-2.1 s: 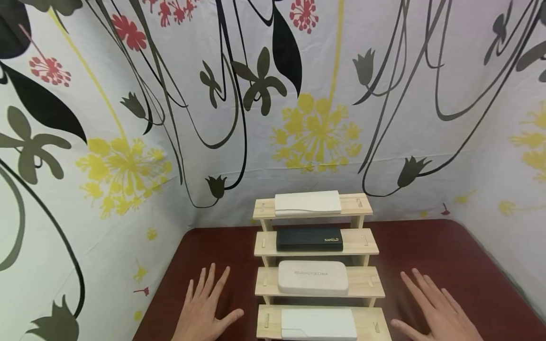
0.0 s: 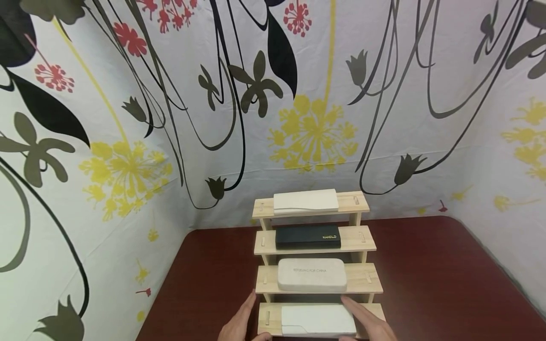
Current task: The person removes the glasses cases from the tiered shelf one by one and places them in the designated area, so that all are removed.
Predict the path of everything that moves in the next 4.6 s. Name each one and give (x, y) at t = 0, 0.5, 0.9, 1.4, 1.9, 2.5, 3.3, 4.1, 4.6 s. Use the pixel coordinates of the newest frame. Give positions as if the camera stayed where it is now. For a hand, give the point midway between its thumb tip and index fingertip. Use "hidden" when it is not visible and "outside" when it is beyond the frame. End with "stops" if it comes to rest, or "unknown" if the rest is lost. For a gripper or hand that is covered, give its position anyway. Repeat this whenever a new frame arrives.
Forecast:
white rectangular glasses case: (318, 320) (320, 320) (325, 320) (325, 320) (325, 321) (327, 321) (329, 321) (334, 323) (344, 322)
right hand: (343, 316) (344, 318) (349, 320) (350, 320) (351, 321) (353, 321) (358, 324) (370, 327) (385, 328)

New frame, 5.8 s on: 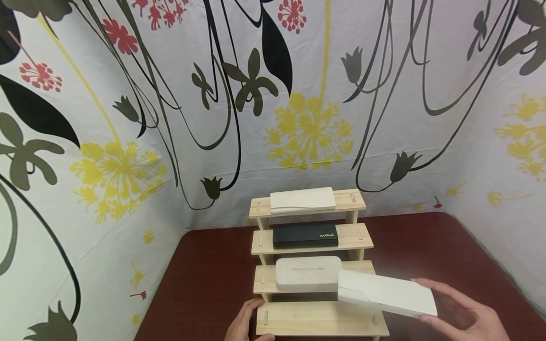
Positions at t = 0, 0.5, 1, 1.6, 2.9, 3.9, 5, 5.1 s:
white rectangular glasses case: (386, 294) (401, 281) (412, 276) (415, 275) (410, 253) (406, 253) (406, 249) (406, 248)
right hand: (423, 298) (438, 287) (450, 283) (452, 280) (442, 259) (434, 257) (433, 253) (434, 251)

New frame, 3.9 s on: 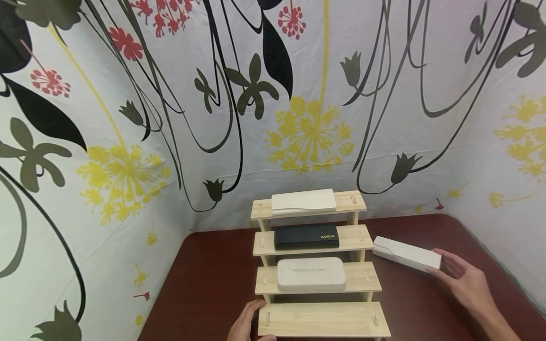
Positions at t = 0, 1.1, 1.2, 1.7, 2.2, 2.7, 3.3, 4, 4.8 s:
right hand: (435, 258) (435, 254) (435, 252) (437, 247) (439, 244) (441, 243) (442, 243) (444, 248) (441, 249)

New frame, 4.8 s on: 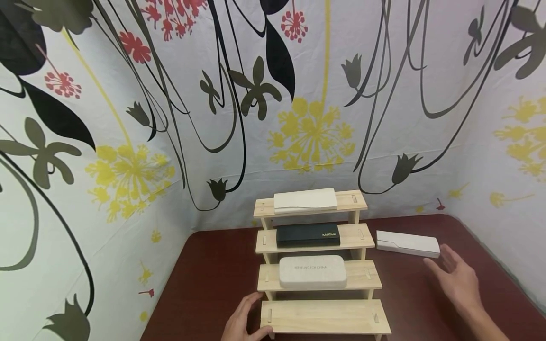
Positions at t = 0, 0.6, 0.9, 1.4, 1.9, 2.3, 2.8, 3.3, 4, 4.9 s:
left hand: (273, 309) (269, 299) (267, 288) (271, 279) (273, 277) (275, 275) stops
right hand: (442, 248) (417, 253) (403, 253) (382, 260) (373, 264) (363, 268) (353, 268) (344, 268) (341, 270) (338, 271)

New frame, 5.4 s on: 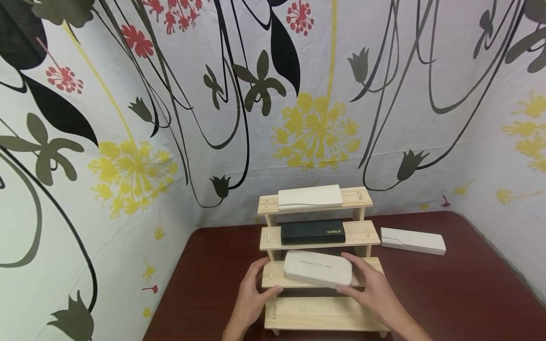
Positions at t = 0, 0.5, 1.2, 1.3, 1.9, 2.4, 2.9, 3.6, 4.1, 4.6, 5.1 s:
cream rounded glasses case: (318, 269) (318, 269) (319, 270) (320, 270) (330, 275) (346, 278) (374, 282) (406, 278) (415, 276) (422, 272) (427, 270)
right hand: (343, 270) (343, 272) (344, 274) (345, 274) (355, 277) (376, 280) (407, 284) (440, 282) (449, 281) (456, 278) (462, 275)

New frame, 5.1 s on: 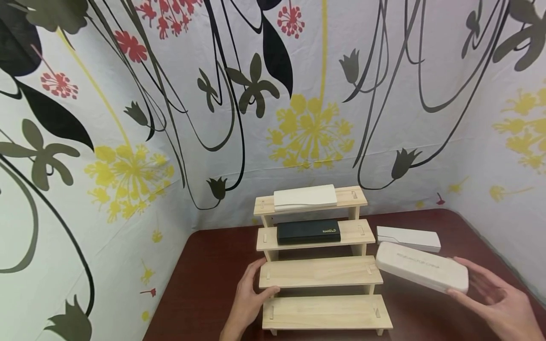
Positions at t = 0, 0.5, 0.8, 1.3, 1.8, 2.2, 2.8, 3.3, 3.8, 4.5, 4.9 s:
cream rounded glasses case: (421, 267) (421, 271) (418, 274) (416, 275) (414, 273) (416, 272) (415, 267) (415, 266) (416, 263) stops
right hand: (455, 271) (452, 274) (449, 276) (443, 277) (443, 274) (444, 276) (445, 274) (446, 271) (446, 266) (443, 263) (442, 263)

